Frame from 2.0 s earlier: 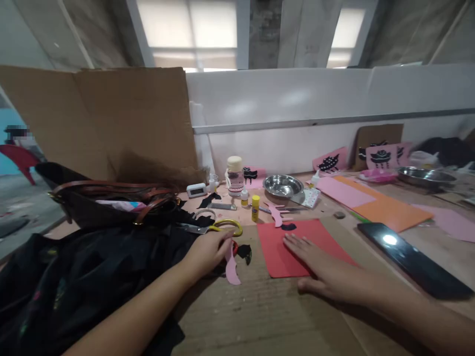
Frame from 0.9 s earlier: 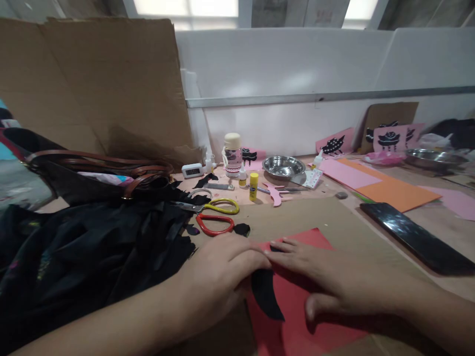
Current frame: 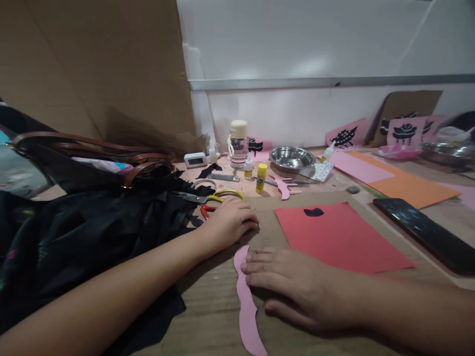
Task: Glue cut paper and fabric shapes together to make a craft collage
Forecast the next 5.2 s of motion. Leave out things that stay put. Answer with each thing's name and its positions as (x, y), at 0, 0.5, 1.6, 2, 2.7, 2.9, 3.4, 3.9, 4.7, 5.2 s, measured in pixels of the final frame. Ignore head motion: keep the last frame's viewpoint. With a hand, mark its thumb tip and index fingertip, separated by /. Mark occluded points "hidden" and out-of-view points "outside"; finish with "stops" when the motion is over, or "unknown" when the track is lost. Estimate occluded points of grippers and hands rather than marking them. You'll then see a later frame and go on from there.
wavy pink paper cutout: (246, 300) (246, 300) (246, 300) (246, 300) (242, 272) (237, 258) (237, 258) (242, 258) (254, 269) (253, 286)
yellow glue stick: (260, 181) (260, 181) (260, 181) (260, 181) (260, 181) (261, 183) (262, 183) (264, 186) (262, 195) (258, 207)
yellow glue stick cap: (262, 170) (262, 170) (262, 170) (262, 170) (262, 170) (262, 171) (265, 170) (256, 183) (256, 192) (244, 180)
ragged black fabric scrap: (252, 229) (211, 237) (192, 201) hidden hidden hidden hidden hidden hidden hidden
left hand: (256, 222)/(257, 223) (210, 228)/(219, 228) (196, 200)/(194, 203) (227, 269)/(234, 261) (250, 306)/(246, 252) (242, 278)/(240, 244) (234, 272)/(234, 240) (252, 300)/(248, 258) (256, 304)/(265, 296) (239, 244)/(232, 227)
right hand: (263, 316)/(244, 294) (266, 297)/(246, 287) (265, 292)/(240, 287) (270, 276)/(256, 280) (263, 184)/(264, 165) (257, 180)/(257, 168) (258, 178)/(258, 173) (257, 187)/(255, 187) (254, 197)/(254, 195) (254, 212)/(243, 193)

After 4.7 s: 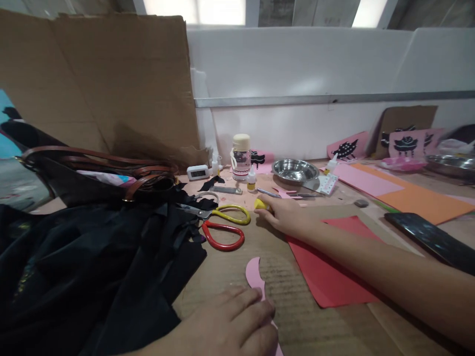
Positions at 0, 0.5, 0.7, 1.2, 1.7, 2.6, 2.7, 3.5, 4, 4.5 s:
wavy pink paper cutout: (260, 294) (257, 320) stops
yellow glue stick: (266, 208) (262, 221) (242, 258) (245, 244) (255, 261) (266, 270) (265, 269) (268, 267) (272, 277) (275, 283)
yellow glue stick cap: (259, 205) (248, 192) stops
left hand: (263, 340)/(273, 328) (242, 264)/(235, 244) (247, 266)/(238, 240) (237, 244)/(233, 240) (242, 258)/(239, 247) (238, 263)/(242, 269) (235, 262)/(241, 266) (246, 275)/(242, 264) (251, 294)/(245, 277) (255, 297)/(245, 283)
right hand: (257, 210)/(257, 208) (258, 227)/(246, 206) (244, 269)/(215, 240) unknown

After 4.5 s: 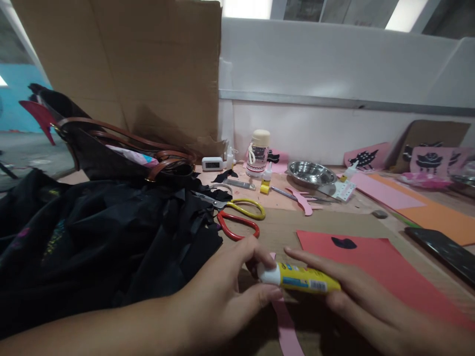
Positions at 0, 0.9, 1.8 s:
yellow glue stick: (298, 279) (293, 284) (304, 293)
left hand: (280, 290)/(269, 274) (287, 289)/(269, 271) (287, 308)/(277, 286)
right hand: (318, 292)/(286, 260) (307, 312)/(273, 263) (321, 341)/(276, 271)

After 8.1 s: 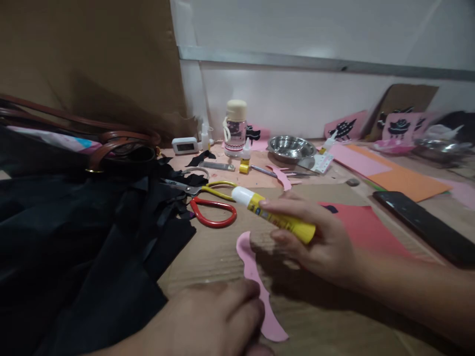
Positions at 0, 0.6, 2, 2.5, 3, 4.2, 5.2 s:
yellow glue stick: (273, 215) (252, 252) (265, 235) (272, 224) (264, 219) (264, 230) (273, 214)
left hand: (258, 336)/(267, 308) (237, 272)/(270, 258) (260, 347)/(253, 301) (264, 348)/(257, 299) (264, 349)/(255, 300) (260, 344)/(255, 299) (259, 343)/(258, 294)
right hand: (267, 233)/(257, 216) (268, 298)/(249, 289) (237, 239)/(246, 242) (245, 227)/(255, 233) (238, 224)/(245, 220) (238, 235)/(253, 242) (249, 213)/(256, 218)

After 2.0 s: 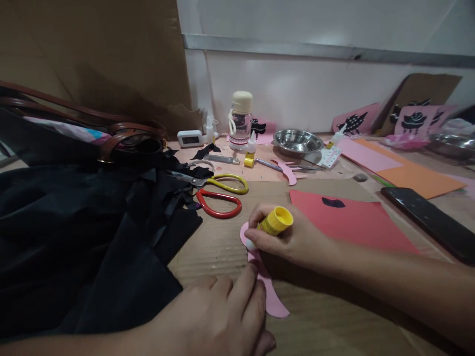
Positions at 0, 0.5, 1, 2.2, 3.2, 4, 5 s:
yellow glue stick: (270, 225) (277, 215) (269, 210) (269, 221) (279, 206) (277, 212) (272, 210)
right hand: (243, 228)/(251, 232) (250, 217)/(260, 224) (244, 214)/(251, 211) (244, 225)/(258, 232) (255, 204)/(261, 209) (251, 210)/(256, 214) (248, 210)/(256, 214)

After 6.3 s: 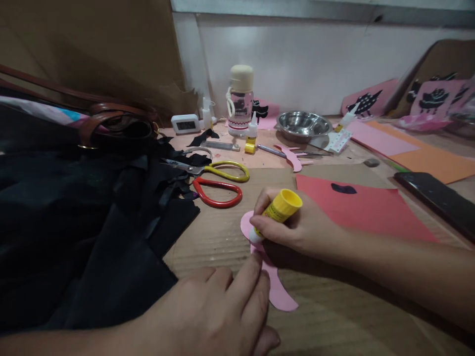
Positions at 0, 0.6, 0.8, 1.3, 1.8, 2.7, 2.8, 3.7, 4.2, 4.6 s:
yellow glue stick: (276, 214) (275, 219) (277, 227) (290, 260) (282, 235) (291, 255) (291, 251) (291, 239) (314, 239) (302, 255)
left hand: (275, 330)/(265, 279) (229, 235)/(240, 239) (229, 232)/(242, 234) (235, 235)/(239, 237) (232, 236)/(242, 235) (237, 241)/(242, 248) (240, 250)/(248, 257) (241, 255)/(244, 262) (241, 253)/(241, 260) (243, 257)/(243, 262)
right hand: (247, 220)/(258, 222) (245, 232)/(254, 230) (243, 244)/(254, 242) (259, 299)/(283, 288) (247, 249)/(257, 242) (255, 276)/(265, 262) (256, 272)/(267, 261) (253, 255)/(266, 247) (268, 253)/(281, 244) (260, 270)/(278, 269)

